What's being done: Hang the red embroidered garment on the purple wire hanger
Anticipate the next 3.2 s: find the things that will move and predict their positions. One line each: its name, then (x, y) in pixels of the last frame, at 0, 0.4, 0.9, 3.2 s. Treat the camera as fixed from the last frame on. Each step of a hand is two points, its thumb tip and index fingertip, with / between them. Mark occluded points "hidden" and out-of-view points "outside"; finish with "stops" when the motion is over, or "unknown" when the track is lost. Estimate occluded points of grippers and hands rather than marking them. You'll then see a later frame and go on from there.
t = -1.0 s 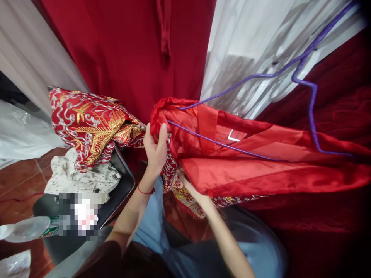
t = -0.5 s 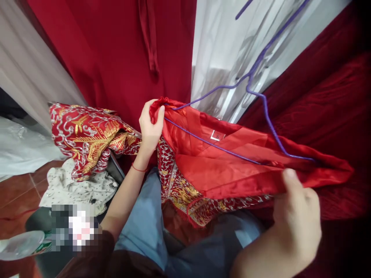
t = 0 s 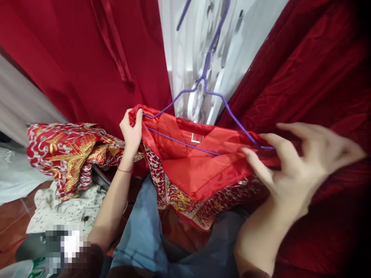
red embroidered skirt: (197, 166) (197, 168) (194, 182) (191, 210)
left hand: (141, 109)/(139, 112) (131, 117)/(132, 123) unknown
right hand: (248, 149)/(264, 140) (269, 138)/(275, 144) (280, 146)/(284, 172) (237, 213)/(251, 187)

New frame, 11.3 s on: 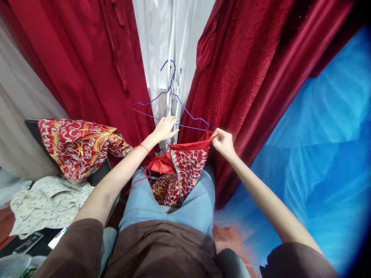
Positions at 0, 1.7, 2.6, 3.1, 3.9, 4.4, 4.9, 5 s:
red embroidered skirt: (183, 171) (176, 166) (166, 151) (162, 153) stops
purple wire hanger: (171, 107) (151, 104) (158, 104) (158, 102) (158, 103) (161, 105) stops
left hand: (178, 129)/(179, 122) (168, 134)/(169, 129) (131, 109)/(131, 114) (115, 101)/(120, 109) (117, 94)/(120, 107) (122, 99)/(122, 111) stops
right hand: (214, 140)/(213, 140) (187, 122)/(183, 124) (194, 109)/(193, 111) (187, 116)/(192, 123) (181, 127)/(189, 113) (181, 134)/(179, 129) (182, 132)/(179, 130) (182, 129)/(179, 127)

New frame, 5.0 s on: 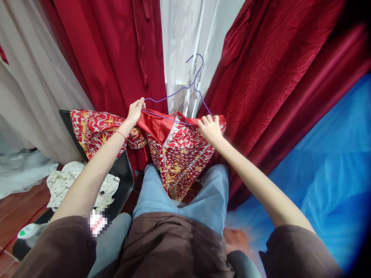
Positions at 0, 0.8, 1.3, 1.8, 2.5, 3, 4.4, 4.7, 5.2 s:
red embroidered skirt: (180, 151) (180, 155) (181, 162) (187, 155) (191, 150) (183, 150) (188, 152) stops
left hand: (145, 95)/(144, 108) (148, 100)/(148, 113) (147, 99)/(146, 111) (147, 101)/(147, 112) (150, 109)/(149, 118) (145, 111)/(144, 115) (163, 133)/(160, 131) (166, 125)/(165, 130) (203, 149)/(204, 148)
right hand: (200, 126)/(197, 124) (185, 136)/(182, 129) (219, 181)/(219, 175) (238, 141)/(238, 141) (218, 113)/(216, 114) (204, 118)/(205, 102) (202, 118)/(200, 106) stops

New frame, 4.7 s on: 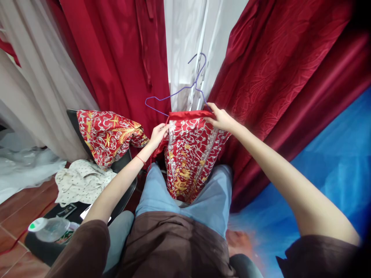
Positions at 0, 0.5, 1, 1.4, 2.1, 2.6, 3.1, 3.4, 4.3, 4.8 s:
red embroidered skirt: (190, 153) (192, 154) (192, 152) (189, 152) (189, 148) (193, 148) (190, 147) (192, 143) (186, 133) (187, 134)
purple wire hanger: (188, 97) (188, 98) (187, 96) (186, 97) (193, 96) (197, 93) (199, 91) stops
left hand: (168, 125)/(168, 130) (205, 149)/(207, 149) (162, 149)/(158, 145) (156, 121)/(148, 123) (158, 95)/(156, 98) (171, 95)/(166, 102) (164, 93)/(162, 103) (159, 93)/(159, 103) (165, 110)/(166, 103) (172, 107)/(166, 111)
right hand: (204, 119)/(203, 106) (204, 119)/(203, 106) (205, 119)/(204, 110) (209, 118)/(215, 114) (219, 113)/(220, 105) (223, 108)/(218, 102) (187, 114)/(188, 110) (182, 100)/(182, 101) (171, 79)/(177, 84) (167, 92)/(169, 94)

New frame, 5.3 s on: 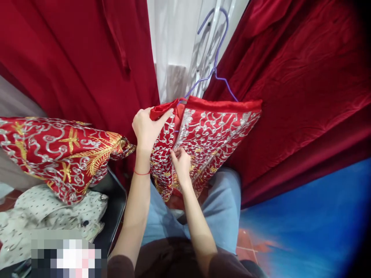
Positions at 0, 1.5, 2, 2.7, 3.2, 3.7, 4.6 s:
red embroidered skirt: (197, 147) (196, 139) (195, 138) (194, 139) (191, 142) (193, 142) (184, 142)
left hand: (171, 110)/(161, 116) (167, 165)/(167, 167) (170, 162)/(170, 166) (171, 158)/(169, 163) (150, 91)/(147, 100) (154, 91)/(154, 104) (133, 92)/(135, 109)
right hand: (171, 150)/(174, 153) (168, 161)/(166, 164) (169, 144)/(167, 145) (170, 128)/(168, 131) (249, 120)/(252, 108) (260, 110)/(256, 107) (232, 106)/(230, 103)

